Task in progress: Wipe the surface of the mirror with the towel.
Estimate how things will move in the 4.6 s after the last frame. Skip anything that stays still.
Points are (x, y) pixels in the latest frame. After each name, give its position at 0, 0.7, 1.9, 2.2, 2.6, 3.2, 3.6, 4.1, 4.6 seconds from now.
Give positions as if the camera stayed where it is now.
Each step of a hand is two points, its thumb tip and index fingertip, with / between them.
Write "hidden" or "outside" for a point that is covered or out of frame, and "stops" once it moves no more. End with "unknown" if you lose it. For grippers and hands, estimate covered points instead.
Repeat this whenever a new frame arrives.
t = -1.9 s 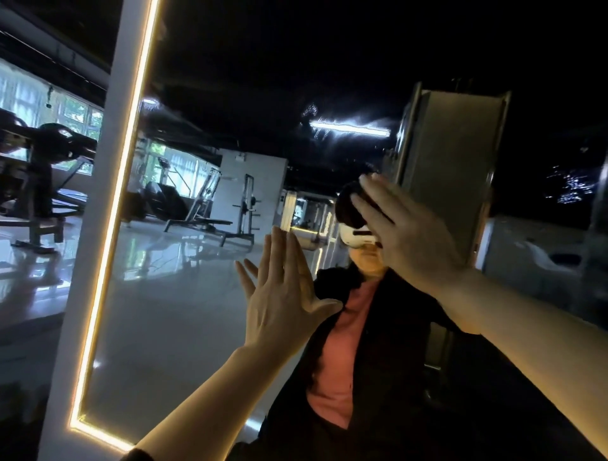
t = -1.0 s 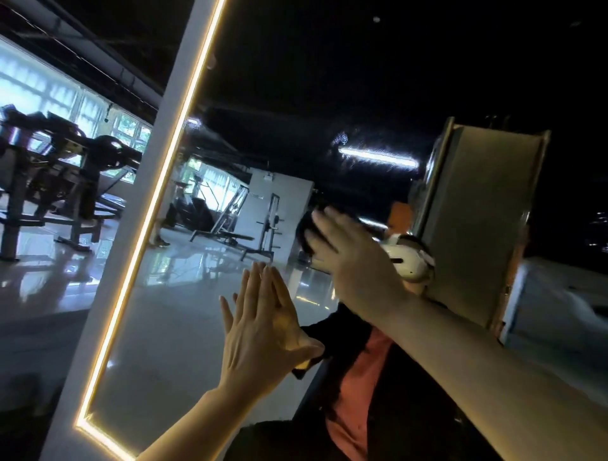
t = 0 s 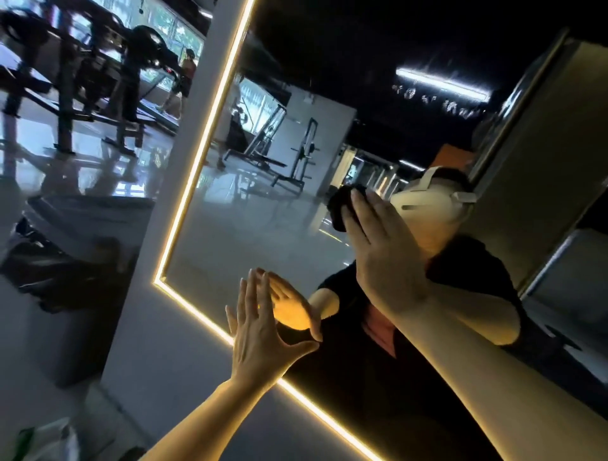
dark towel: (346, 206) (239, 324) (423, 302) (402, 269) (407, 226) (508, 159) outside outside outside
left hand: (319, 342)/(263, 269) (217, 354)/(203, 298) (362, 362)/(354, 287) (380, 332)/(364, 262) (387, 335)/(372, 260) (450, 283)/(427, 200) (605, 255)/(537, 149) (566, 269)/(513, 174) (582, 219)/(524, 163)
right hand: (363, 233)/(351, 204) (254, 347)/(241, 316) (436, 324)/(416, 288) (422, 294)/(405, 263) (432, 252)/(411, 219) (517, 203)/(522, 154) outside outside outside

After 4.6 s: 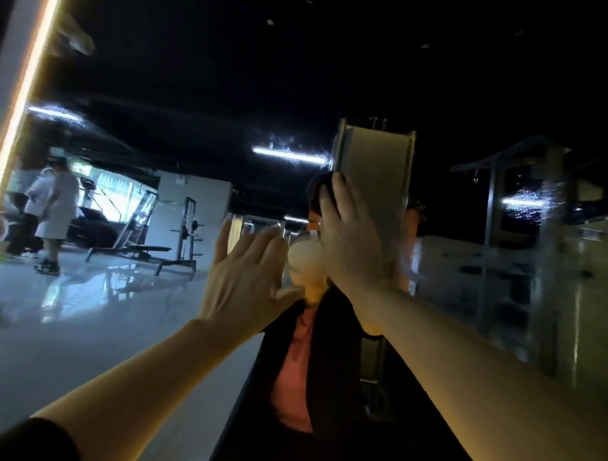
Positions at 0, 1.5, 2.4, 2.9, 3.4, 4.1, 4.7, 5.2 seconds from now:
dark towel: (323, 194) (407, 280) (433, 319) (462, 333) (429, 371) outside (315, 417) (244, 419)
left hand: (311, 285)/(278, 248) (365, 358)/(352, 273) (403, 405)/(382, 320) outside/(378, 389) outside/(343, 454) outside outside outside
right hand: (328, 228)/(325, 188) (434, 307)/(417, 274) (469, 336)/(442, 311) (472, 366)/(458, 331) (435, 395)/(425, 366) outside/(356, 459) (337, 436)/(316, 406) (267, 438)/(252, 410)

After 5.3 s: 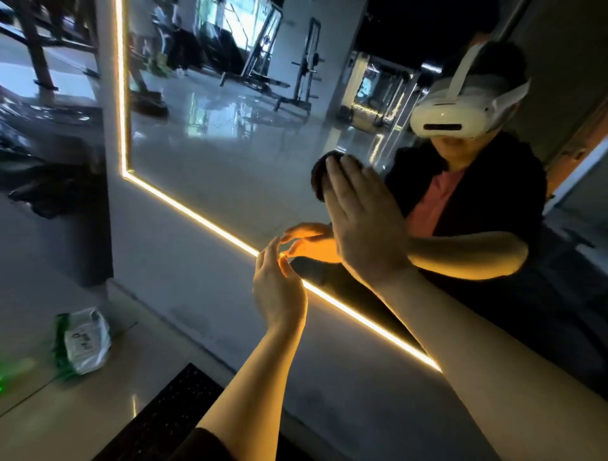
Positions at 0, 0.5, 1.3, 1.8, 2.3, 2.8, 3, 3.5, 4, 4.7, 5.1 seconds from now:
dark towel: (328, 175) (345, 290) (550, 295) outside outside outside outside outside outside outside outside
left hand: (276, 258)/(274, 234) (317, 259)/(296, 225) (442, 324)/(424, 238) outside outside outside outside outside outside outside outside
right hand: (337, 205)/(330, 172) (367, 307)/(349, 284) (593, 327)/(540, 291) outside outside outside outside outside outside outside outside

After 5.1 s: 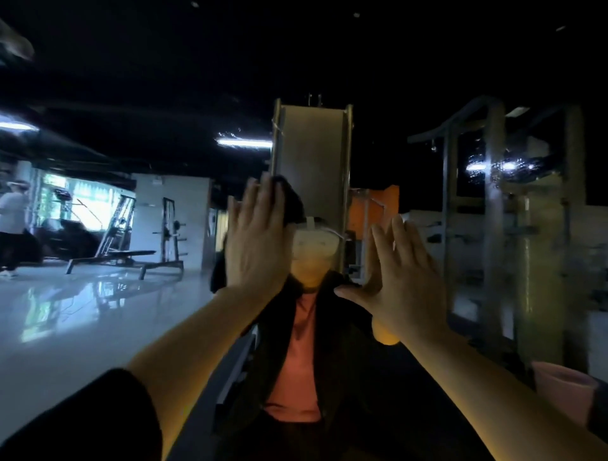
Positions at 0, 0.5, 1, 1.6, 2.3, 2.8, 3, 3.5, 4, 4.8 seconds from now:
dark towel: (275, 209) (342, 228) (254, 125) (338, 160) (358, 171) (349, 176) (268, 124) (355, 129) (345, 237) (308, 242)
left hand: (288, 220)/(273, 180) (335, 256)/(342, 212) (275, 131)/(253, 92) (348, 185)/(339, 140) (373, 192)/(355, 148) (356, 197)/(346, 155) (274, 132)/(254, 97) (359, 156)/(363, 121) (343, 268)/(353, 229) (322, 273)/(319, 223)
right hand: (336, 286)/(381, 227) (349, 294)/(387, 229) (351, 251)/(393, 193) (361, 251)/(393, 201) (423, 231)/(445, 195) (421, 234)/(443, 197) (421, 235)/(445, 196) (422, 235)/(446, 196) (413, 257)/(442, 213) (396, 303)/(412, 258)

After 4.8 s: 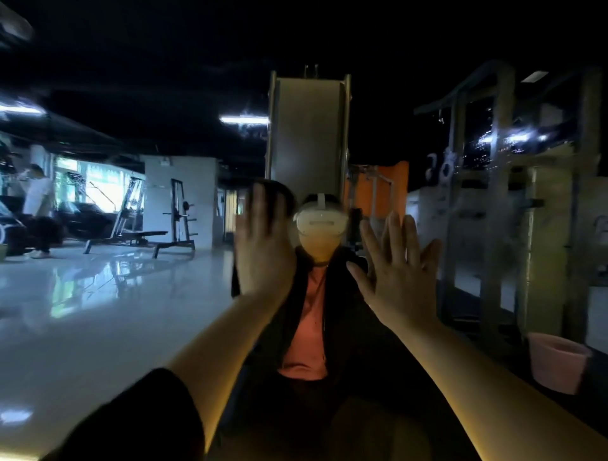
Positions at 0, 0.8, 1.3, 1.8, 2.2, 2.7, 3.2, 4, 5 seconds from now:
dark towel: (268, 207) (302, 201) (337, 187) (289, 132) (264, 87) (336, 117) (428, 188) (422, 210) (413, 131)
left hand: (284, 237)/(276, 189) (329, 217)/(303, 185) (353, 214)/(338, 175) (302, 148)/(281, 116) (271, 100)/(252, 66) (342, 141)/(337, 103) (414, 225)/(438, 182) (414, 244)/(432, 204) (397, 161)/(416, 120)
right hand: (351, 263)/(370, 221) (428, 276)/(434, 244) (436, 279)/(450, 246) (407, 229)/(411, 204) (398, 231)/(407, 204) (401, 235)/(410, 205) (461, 232)/(489, 197) (474, 251)/(497, 214) (474, 201)/(488, 168)

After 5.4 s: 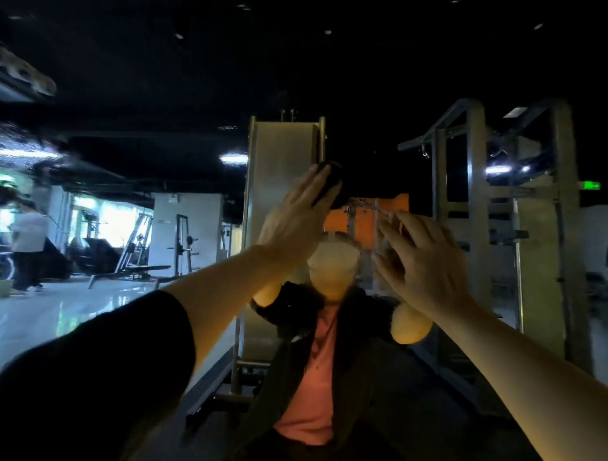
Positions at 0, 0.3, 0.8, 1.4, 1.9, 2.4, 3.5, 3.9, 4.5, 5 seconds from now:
dark towel: (325, 184) (353, 205) (316, 299) (240, 334) (256, 403) (247, 460) (343, 287) (364, 228) (383, 251) (340, 220)
left hand: (316, 217)/(332, 175) (341, 236)/(358, 193) (303, 332)/(318, 292) (262, 362)/(242, 322) (271, 441)/(265, 392) outside/(247, 450) (381, 314)/(344, 275) (370, 265)/(370, 216) (380, 290)/(391, 246) (361, 243)/(340, 207)
right hand: (380, 249)/(389, 219) (381, 253)/(392, 219) (373, 329)/(374, 297) (354, 357)/(350, 326) (332, 391)/(332, 356) (330, 407)/(328, 370) (436, 321)/(437, 282) (439, 288)/(440, 254) (449, 294)/(445, 262) (467, 282)/(463, 254)

